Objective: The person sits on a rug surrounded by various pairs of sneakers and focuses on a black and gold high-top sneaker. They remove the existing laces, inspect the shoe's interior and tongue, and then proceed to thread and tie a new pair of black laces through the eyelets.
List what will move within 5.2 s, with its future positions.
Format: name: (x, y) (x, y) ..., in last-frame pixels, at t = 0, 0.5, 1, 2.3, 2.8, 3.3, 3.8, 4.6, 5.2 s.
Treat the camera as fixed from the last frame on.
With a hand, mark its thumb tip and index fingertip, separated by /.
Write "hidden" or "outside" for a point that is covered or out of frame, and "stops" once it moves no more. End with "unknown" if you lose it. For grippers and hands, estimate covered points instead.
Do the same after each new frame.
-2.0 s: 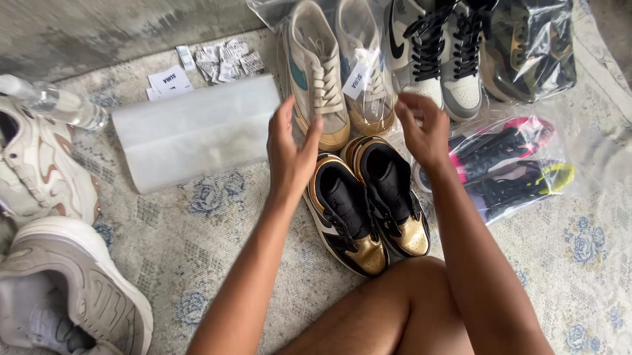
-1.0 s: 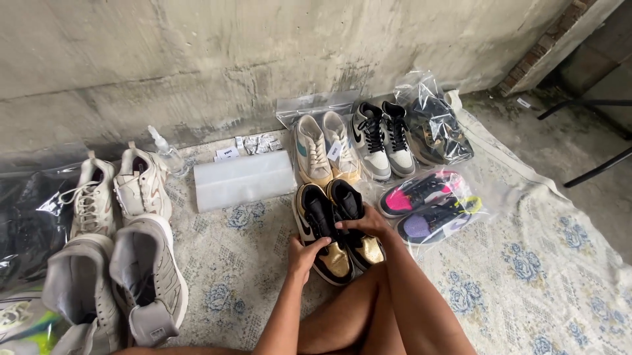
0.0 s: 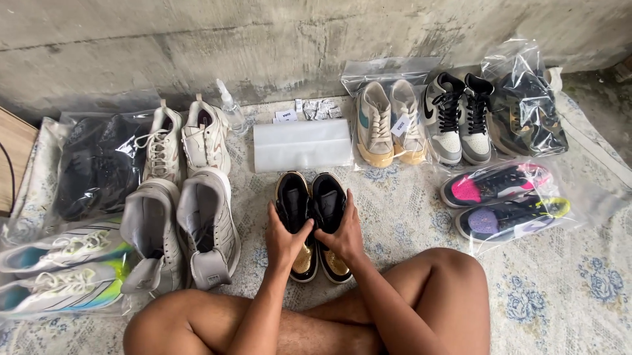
black, white and gold sneaker: (295, 225) (284, 226) (275, 221) (292, 221) (280, 221) (286, 219) (296, 220) (297, 223) (320, 206)
black, white and gold sneaker: (332, 226) (332, 223) (340, 218) (329, 219) (338, 217) (339, 214) (350, 201) (338, 211) (338, 211)
left hand: (312, 219)/(272, 205) (295, 220)/(270, 206) (265, 216)/(270, 207) (309, 224)/(275, 204) (299, 233)/(276, 208) (301, 228)/(277, 205) (308, 227)/(277, 199) (299, 230)/(298, 198) (275, 216)/(284, 190)
right hand: (317, 231)/(350, 190) (324, 223)/(359, 184) (367, 212)/(355, 211) (312, 221)/(349, 187) (328, 226)/(351, 177) (330, 220)/(354, 176) (343, 203)/(381, 165) (350, 182)/(349, 169) (375, 199)/(368, 185)

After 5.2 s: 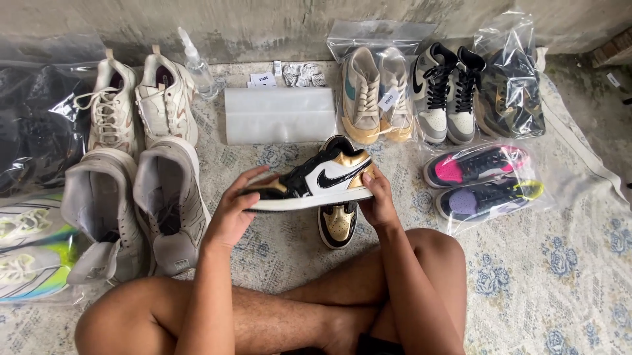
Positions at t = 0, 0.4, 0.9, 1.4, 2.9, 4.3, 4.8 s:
black, white and gold sneaker: (308, 183) (301, 182) (278, 181) (291, 182) (274, 145) (293, 157) (299, 162)
left hand: (259, 195)/(267, 164) (277, 186)/(218, 177) (294, 194)/(226, 184) (238, 183)/(233, 171) (261, 180)/(250, 158) (282, 198)/(259, 164) (289, 196)/(261, 163)
right hand: (366, 177)/(359, 161) (359, 182)/(363, 163) (320, 201)/(330, 178) (338, 197)/(345, 175) (267, 236)/(247, 203) (303, 268)/(274, 253) unknown

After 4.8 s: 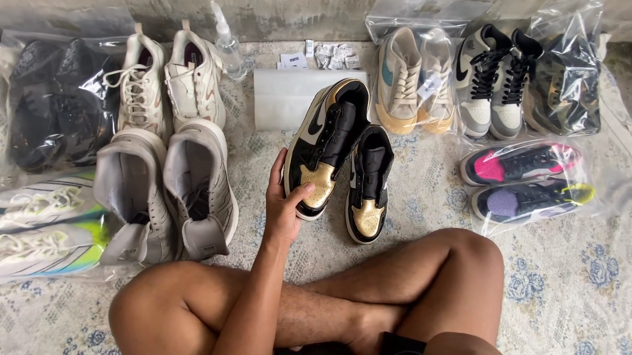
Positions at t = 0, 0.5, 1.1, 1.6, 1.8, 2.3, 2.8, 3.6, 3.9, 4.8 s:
black, white and gold sneaker: (324, 148) (321, 150) (322, 153) (323, 153) (311, 143) (319, 148) (328, 163) (307, 164) (319, 162) (322, 167)
left hand: (312, 185)/(283, 148) (311, 186)/(282, 150) (308, 188)/(281, 152) (306, 191)/(282, 156) (290, 185)/(274, 159) (284, 190)/(292, 164) (236, 163)/(286, 160) (310, 176)/(285, 158) (304, 177)/(293, 154) (318, 165)/(291, 140)

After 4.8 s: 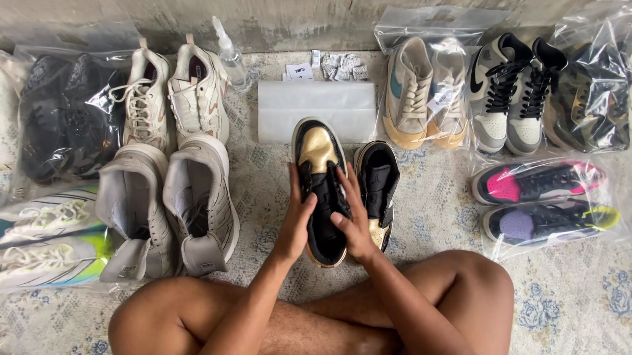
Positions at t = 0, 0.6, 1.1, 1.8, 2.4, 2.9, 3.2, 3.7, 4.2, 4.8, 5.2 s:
black, white and gold sneaker: (321, 191) (308, 198) (307, 202) (304, 206) (304, 211) (303, 208) (303, 210) (302, 203) (298, 210) (302, 193) (301, 190)
black, white and gold sneaker: (375, 198) (375, 198) (375, 198) (375, 198) (375, 198) (375, 198) (375, 198) (369, 200) (372, 200) (322, 101) (313, 100)
left hand: (316, 191)/(291, 161) (308, 189)/(280, 154) (310, 225)/(312, 194) (302, 196)/(299, 183) (295, 212)/(294, 194) (285, 219)/(294, 196) (299, 223)/(298, 205) (315, 232)/(303, 207) (323, 212)/(287, 183) (329, 204)/(292, 175) (329, 203)/(291, 173)
right hand: (330, 217)/(339, 169) (309, 237)/(322, 181) (315, 211)/(317, 182) (317, 200)/(313, 187) (317, 212)/(314, 202) (320, 213)/(317, 209) (319, 222)/(316, 222) (346, 210)/(399, 171) (354, 201)/(397, 171) (323, 121)/(320, 56) (327, 121)/(300, 65)

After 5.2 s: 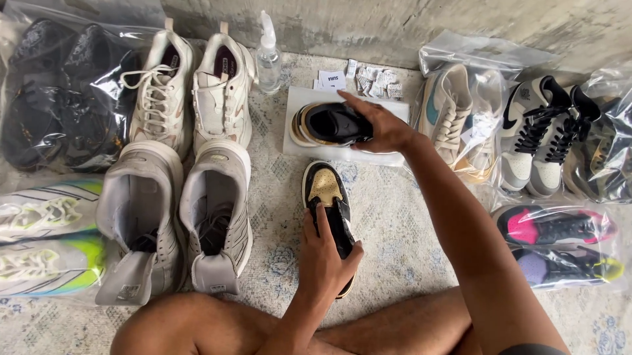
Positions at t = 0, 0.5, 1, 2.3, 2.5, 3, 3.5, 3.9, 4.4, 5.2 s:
black, white and gold sneaker: (329, 227) (331, 235) (332, 235) (353, 248) (349, 242) (354, 241) (366, 243) (371, 244) (363, 238) (376, 239)
black, white and gold sneaker: (348, 127) (358, 138) stops
left hand: (358, 245)/(319, 206) (357, 236)/(313, 205) (353, 260)/(301, 225) (295, 233)/(301, 229) (285, 224)/(298, 217) (342, 260)/(320, 219) (337, 284)/(332, 227) (326, 256)/(332, 224) (318, 244)/(323, 228) (349, 263)/(344, 232)
right hand: (359, 150)/(341, 89) (377, 193)/(388, 162) (366, 276)/(357, 238) (405, 245)/(403, 224) (413, 235)/(401, 227) (422, 225)/(409, 217) (424, 221)/(421, 212) (421, 233)/(432, 208) (417, 233)/(423, 207) (407, 239)/(432, 198)

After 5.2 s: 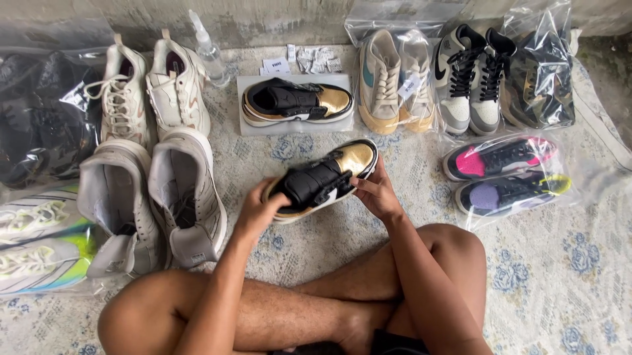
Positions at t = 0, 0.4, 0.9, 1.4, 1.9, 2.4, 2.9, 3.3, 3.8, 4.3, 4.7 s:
black, white and gold sneaker: (322, 180) (325, 196) (308, 177) (313, 175) (316, 173) (310, 199) (312, 200) stops
left hand: (297, 199)/(293, 178) (324, 236)/(311, 193) (320, 224)/(312, 188) (302, 191)/(298, 176) (296, 187)/(298, 181) (314, 213)/(317, 201) (311, 192)/(310, 183) (305, 185)/(300, 182) (299, 182)/(299, 194) (303, 182)/(299, 191) (302, 181)/(296, 197)
right hand: (350, 178)/(368, 142) (336, 178)/(356, 145) (319, 218)/(333, 157) (323, 188)/(330, 165) (336, 179)/(333, 166) (325, 193)/(321, 182) (319, 195)/(318, 184) (323, 187)/(326, 192) (326, 175)/(326, 190) (324, 173)/(327, 189) (327, 174)/(330, 174)

